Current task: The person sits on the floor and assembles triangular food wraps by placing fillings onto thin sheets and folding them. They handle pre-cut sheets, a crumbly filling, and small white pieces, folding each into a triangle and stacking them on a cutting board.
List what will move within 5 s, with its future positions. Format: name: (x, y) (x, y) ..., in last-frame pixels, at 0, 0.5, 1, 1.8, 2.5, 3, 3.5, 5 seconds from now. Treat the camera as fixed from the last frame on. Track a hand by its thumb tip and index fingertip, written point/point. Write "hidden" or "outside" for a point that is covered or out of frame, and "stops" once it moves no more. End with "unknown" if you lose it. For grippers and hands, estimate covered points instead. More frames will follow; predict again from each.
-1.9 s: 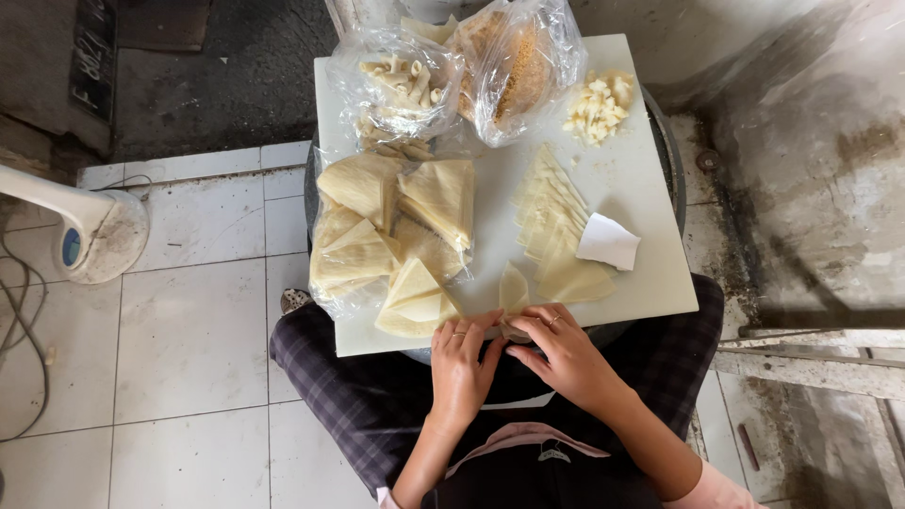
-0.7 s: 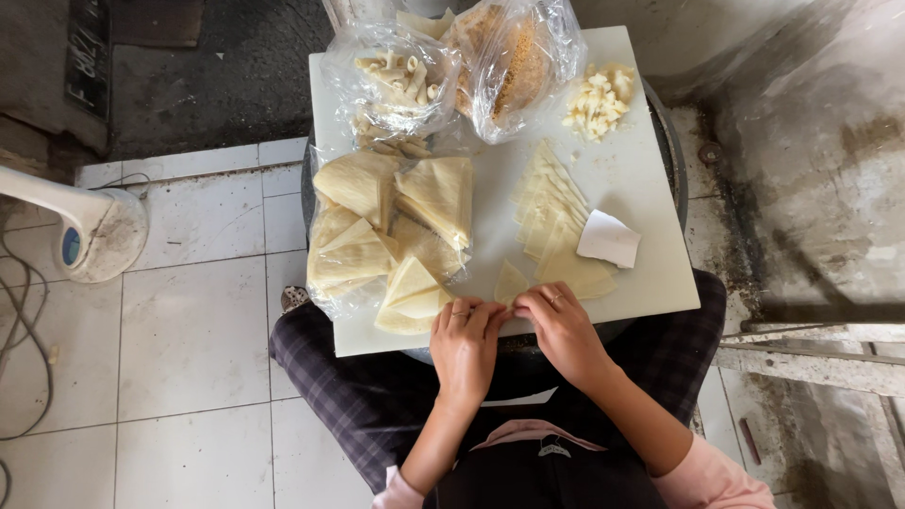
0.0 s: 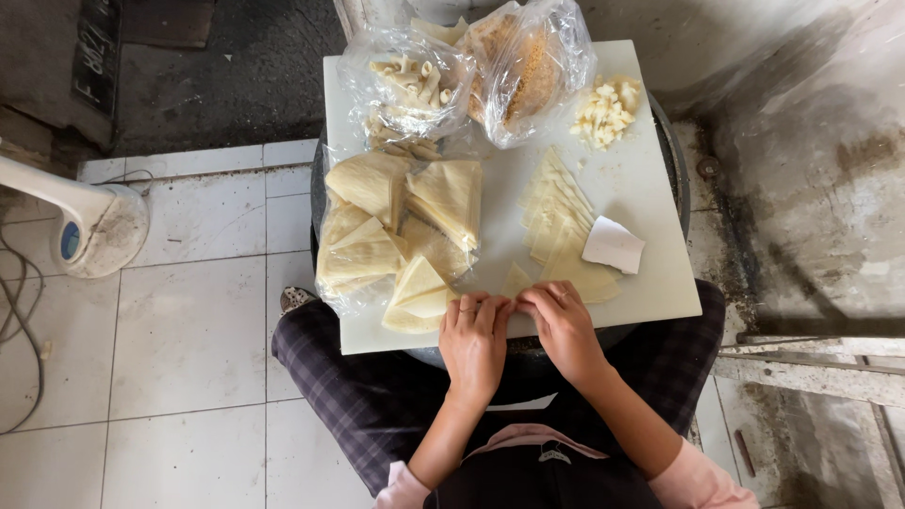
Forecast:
white paper scoop: (612, 245) (612, 245) (612, 245) (612, 245) (604, 114) (544, 39) (543, 54) (618, 281)
thin triangular pastry wrapper: (516, 290) (520, 292) (514, 257) hidden hidden hidden hidden hidden
left hand: (508, 305)/(502, 303) (505, 299)/(485, 287) (499, 304)/(486, 291) (522, 312)/(518, 294) (560, 277)/(544, 279) (560, 280)/(547, 282) (560, 280)/(545, 283) (560, 288)/(551, 269)
right hand: (528, 306)/(522, 296) (552, 334)/(527, 302) (538, 278)/(520, 244) (571, 166)/(575, 143) (623, 131)/(629, 126) (555, 28)/(549, 31) (561, 61)/(562, 56) (634, 279)/(626, 271)

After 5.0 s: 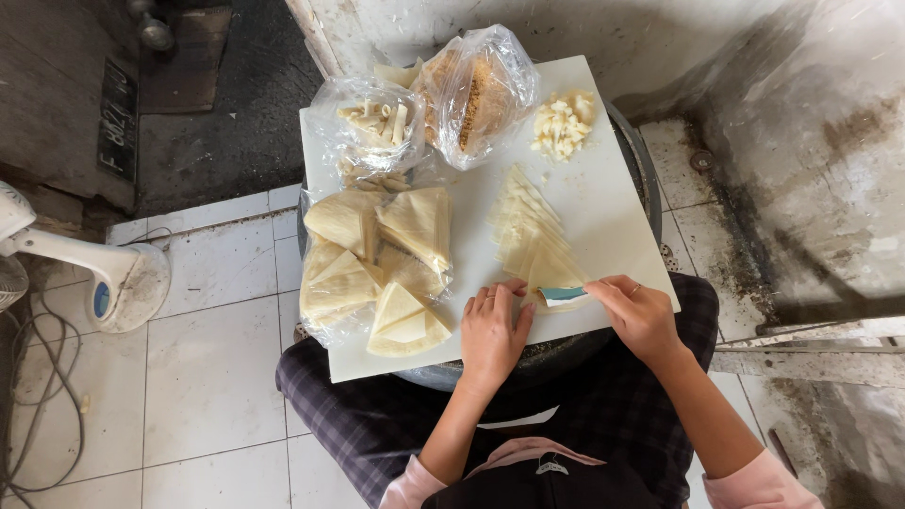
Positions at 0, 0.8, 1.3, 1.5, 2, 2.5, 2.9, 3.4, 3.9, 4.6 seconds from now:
white paper scoop: (563, 297) (604, 244) stops
thin triangular pastry wrapper: (553, 276) (551, 287) (547, 283) (546, 282) (552, 283) (549, 283) (545, 282) (546, 284) (547, 257) (418, 85)
left hand: (530, 307)/(518, 289) (535, 314)/(536, 301) (537, 303)/(535, 300) (540, 296)/(533, 294) (543, 299)/(536, 291) (541, 289)/(530, 289) (539, 290)/(534, 290) (540, 289)/(520, 282) (531, 295)/(514, 282) (530, 301)/(517, 295)
right hand: (604, 291)/(593, 284) (578, 303)/(588, 294) (552, 314)/(552, 293) (552, 298)/(555, 285) (568, 297)/(568, 287) (560, 287)/(564, 280) (559, 290)/(558, 282) (569, 304)/(556, 287) (571, 256)/(543, 215) (436, 115)/(441, 103)

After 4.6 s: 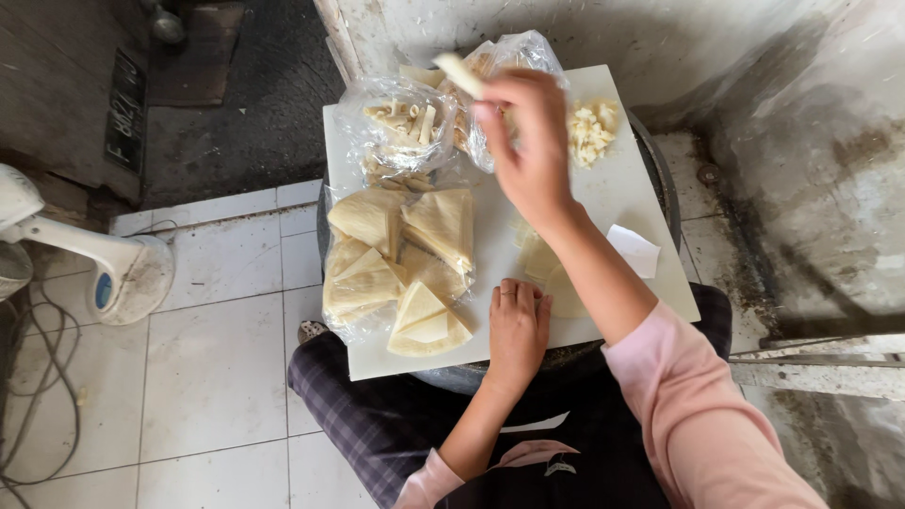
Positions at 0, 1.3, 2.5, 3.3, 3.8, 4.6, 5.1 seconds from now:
white paper scoop: (635, 250) (565, 135) (582, 208) (603, 286) (601, 283) (589, 256) (631, 242)
thin triangular pastry wrapper: (566, 294) (566, 294) (566, 294) (566, 294) (566, 294) (542, 324) (536, 317)
left hand: (549, 301)/(537, 294) (556, 300)/(542, 295) (553, 300)/(543, 288) (552, 311)/(571, 292) (544, 309)/(541, 295) (505, 332)/(503, 317) (504, 332)/(493, 315)
right hand: (480, 107)/(488, 95) (593, 142)/(598, 135) (602, 212)/(602, 209) (619, 281)/(617, 280) (622, 278)/(620, 276) (618, 258)/(615, 252) (605, 293)/(616, 289)

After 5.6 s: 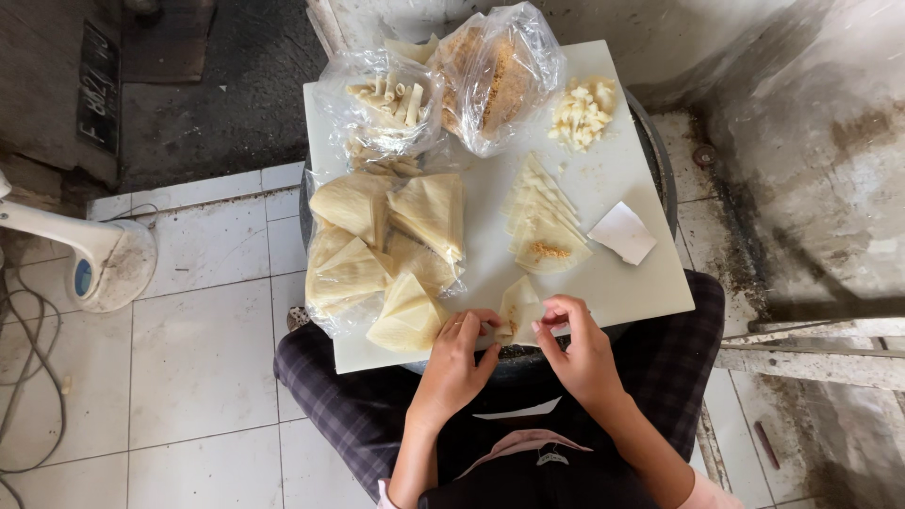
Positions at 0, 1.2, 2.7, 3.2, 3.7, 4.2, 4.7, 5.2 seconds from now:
thin triangular pastry wrapper: (519, 315) (509, 302) (512, 302) (511, 311) (510, 311) (510, 316) (505, 307) (503, 305)
left hand: (498, 345)/(493, 325) (499, 323)/(494, 317) (504, 310)/(498, 310) (506, 318)/(499, 319) (504, 324)/(497, 316) (502, 319)/(494, 316) (489, 315)/(486, 305) (504, 317)/(488, 299)
right hand: (535, 326)/(549, 304) (520, 323)/(523, 312) (524, 317)/(524, 311) (522, 317)/(523, 310) (521, 321)/(523, 310) (521, 323)/(521, 316) (519, 328)/(513, 291) (525, 319)/(517, 292)

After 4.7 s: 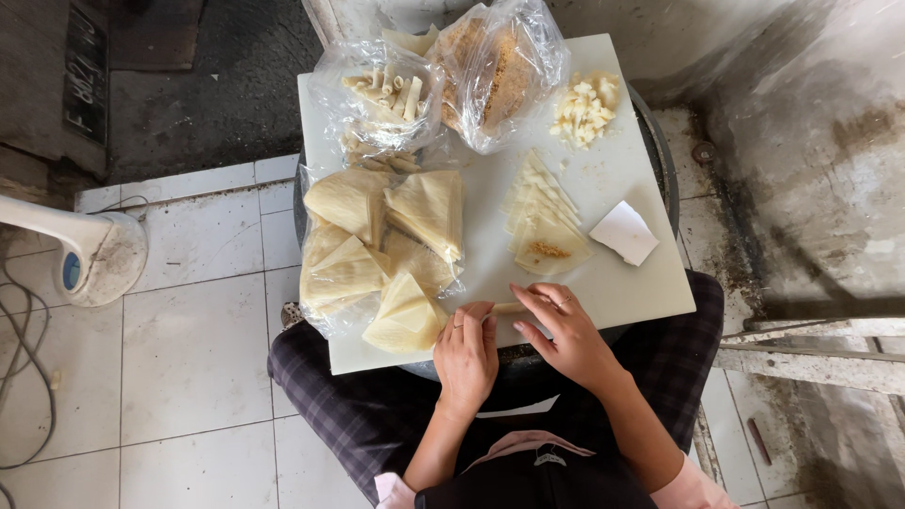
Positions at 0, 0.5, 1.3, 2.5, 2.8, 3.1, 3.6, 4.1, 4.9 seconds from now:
thin triangular pastry wrapper: (508, 308) (507, 306) (474, 130) hidden hidden hidden hidden hidden hidden
thin triangular pastry wrapper: (546, 247) (546, 247) (546, 247) (520, 252) (525, 256) (522, 259) (524, 245) (524, 240) (529, 225)
left hand: (490, 314)/(486, 304) (505, 316)/(489, 298) (504, 318)/(494, 302) (512, 272)/(501, 263) (527, 280)/(522, 259) (531, 265)/(529, 259) (525, 242)/(519, 242) (531, 243)/(525, 244) (527, 232)/(517, 233)
right hand: (519, 327)/(514, 290) (525, 318)/(518, 291) (482, 162)/(495, 145) (565, 261)/(573, 251) (567, 269)/(558, 248) (554, 280)/(554, 251) (549, 249)/(552, 238) (551, 240)/(549, 237) (549, 224)/(547, 223)

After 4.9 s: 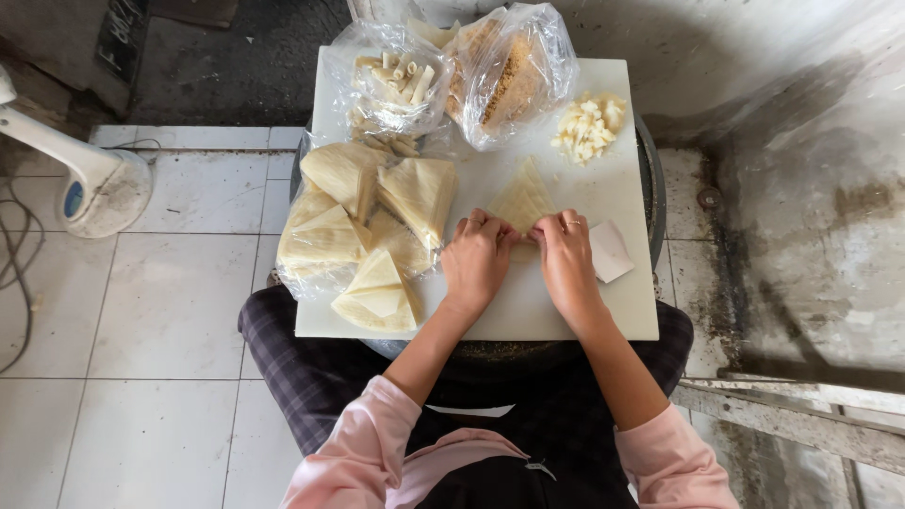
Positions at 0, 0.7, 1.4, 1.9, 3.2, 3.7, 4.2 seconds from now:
white paper scoop: (609, 250) (609, 250) (609, 250) (609, 250) (608, 247) (529, 90) (530, 95)
thin triangular pastry wrapper: (523, 233) (529, 205) (518, 228) (535, 223) hidden hidden hidden
small stack of triangular wrappers: hidden (518, 231) (515, 255) stops
left hand: (516, 236)/(506, 235) (503, 251)/(491, 216) (513, 280)/(503, 266) (511, 291)/(499, 282) (487, 277)/(473, 263) stops
right hand: (537, 233)/(536, 231) (569, 219)/(543, 174) (535, 235)/(536, 224) (553, 225)/(556, 217) (609, 266)/(637, 250) (551, 93)/(552, 91) (550, 97)/(550, 96)

